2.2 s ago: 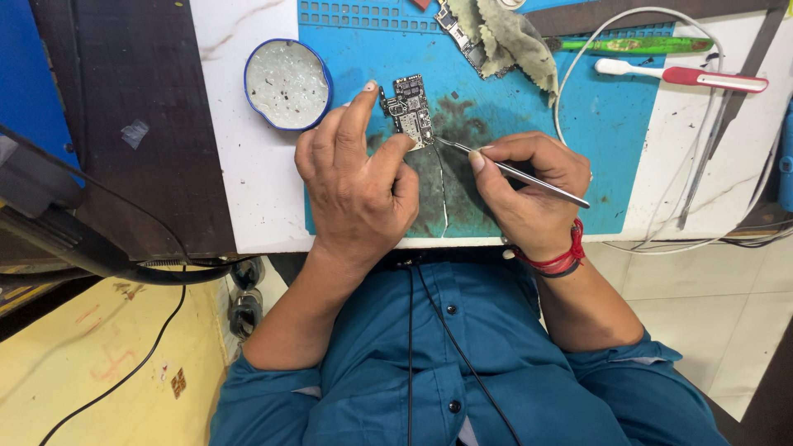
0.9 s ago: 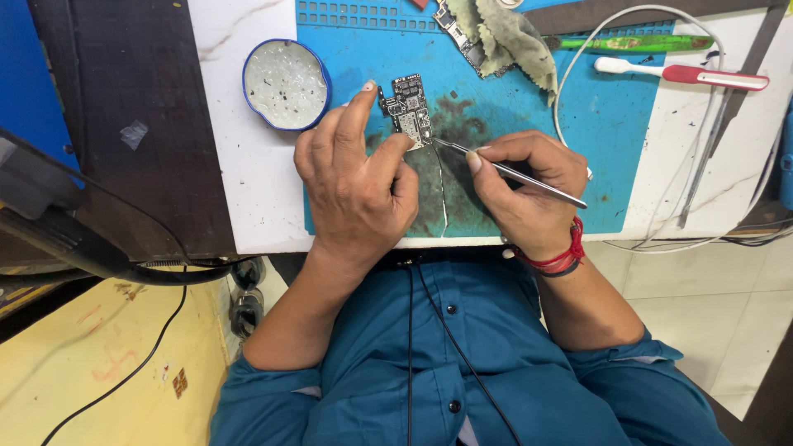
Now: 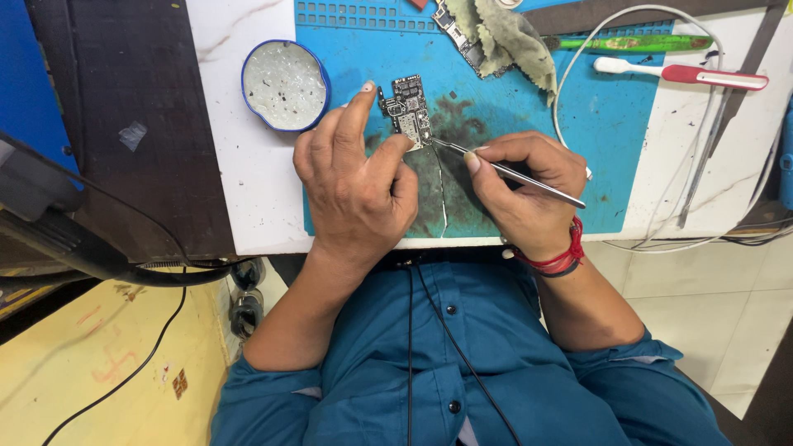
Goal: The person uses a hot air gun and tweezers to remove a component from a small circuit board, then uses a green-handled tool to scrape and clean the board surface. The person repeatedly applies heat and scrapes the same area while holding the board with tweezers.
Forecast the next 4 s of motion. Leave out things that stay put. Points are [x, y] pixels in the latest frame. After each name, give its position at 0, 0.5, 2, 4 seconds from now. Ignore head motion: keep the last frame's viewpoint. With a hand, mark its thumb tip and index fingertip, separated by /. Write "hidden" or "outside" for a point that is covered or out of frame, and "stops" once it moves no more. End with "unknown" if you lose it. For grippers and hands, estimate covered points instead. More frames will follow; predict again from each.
metal tweezers: [508, 171] [508, 170] [511, 169] [349, 175]
small black circuit board: [408, 111] [409, 110] [408, 109] [423, 125]

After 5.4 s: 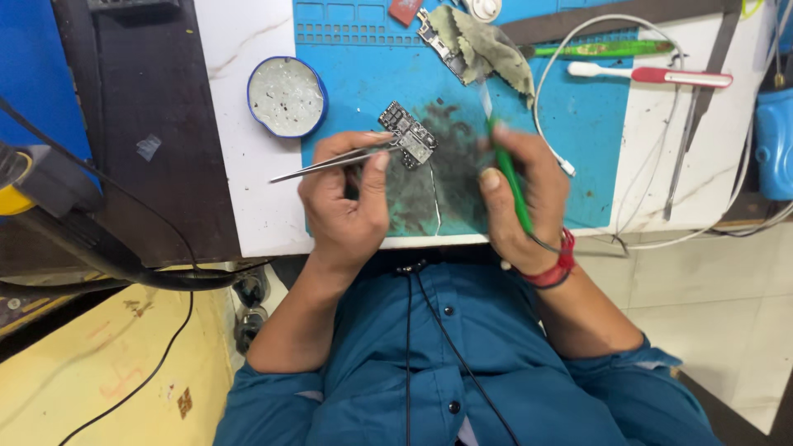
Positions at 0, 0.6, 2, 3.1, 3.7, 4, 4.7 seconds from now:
metal tweezers: [335, 162] [354, 166] stops
green-handled soldering iron: [504, 161] [498, 193] stops
left hand: [381, 158]/[374, 143] [394, 152]/[389, 142] stops
right hand: [489, 173]/[500, 135] [477, 182]/[491, 177] [474, 181]/[483, 176] stops

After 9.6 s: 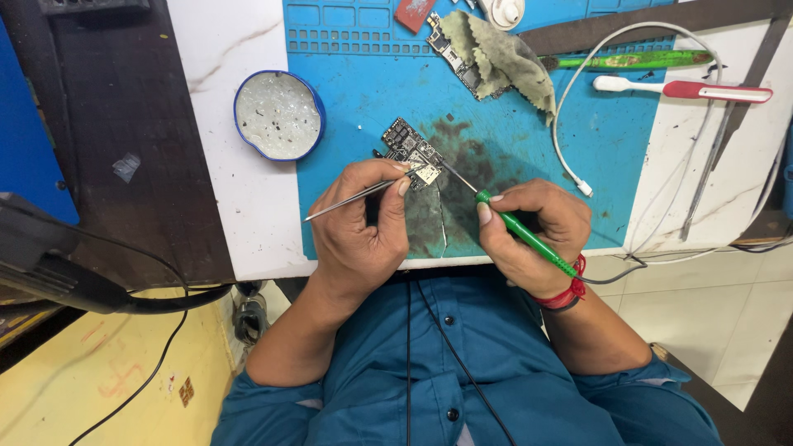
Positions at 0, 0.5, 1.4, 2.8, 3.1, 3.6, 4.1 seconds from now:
metal tweezers: [358, 196] [358, 195] [300, 205] [335, 196] stops
small black circuit board: [413, 152] [413, 154] [412, 175] [404, 151] stops
green-handled soldering iron: [509, 219] [516, 215] [445, 178] [490, 231] stops
left hand: [403, 178]/[398, 170] [401, 179]/[396, 170] [329, 194]/[317, 182] [376, 182]/[367, 176] stops
right hand: [486, 206]/[498, 203] [498, 203]/[506, 191] [415, 203]/[418, 143] [464, 219]/[474, 213] stops

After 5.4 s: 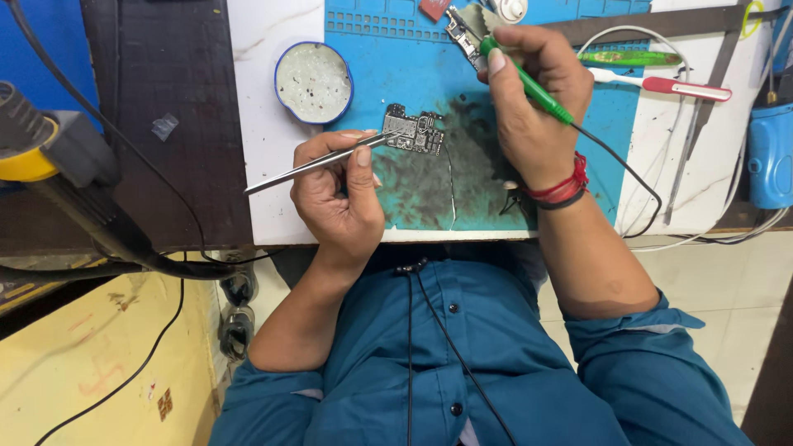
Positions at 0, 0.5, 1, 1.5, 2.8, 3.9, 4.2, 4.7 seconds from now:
metal tweezers: [320, 162] [318, 161] [312, 158] [321, 156] [340, 158] stops
small black circuit board: [411, 131] [410, 130] [410, 128] [431, 140] stops
green-handled soldering iron: [518, 74] [509, 69] [448, 113] [480, 163] [483, 195] stops
left hand: [363, 150]/[351, 140] [362, 149]/[349, 138] [347, 149]/[334, 138] [365, 149]/[352, 137] [381, 147]/[372, 140] stops
right hand: [495, 55]/[498, 36] [491, 51]/[495, 40] [424, 141]/[428, 92] [447, 171]/[468, 117] [461, 187]/[470, 180] stops

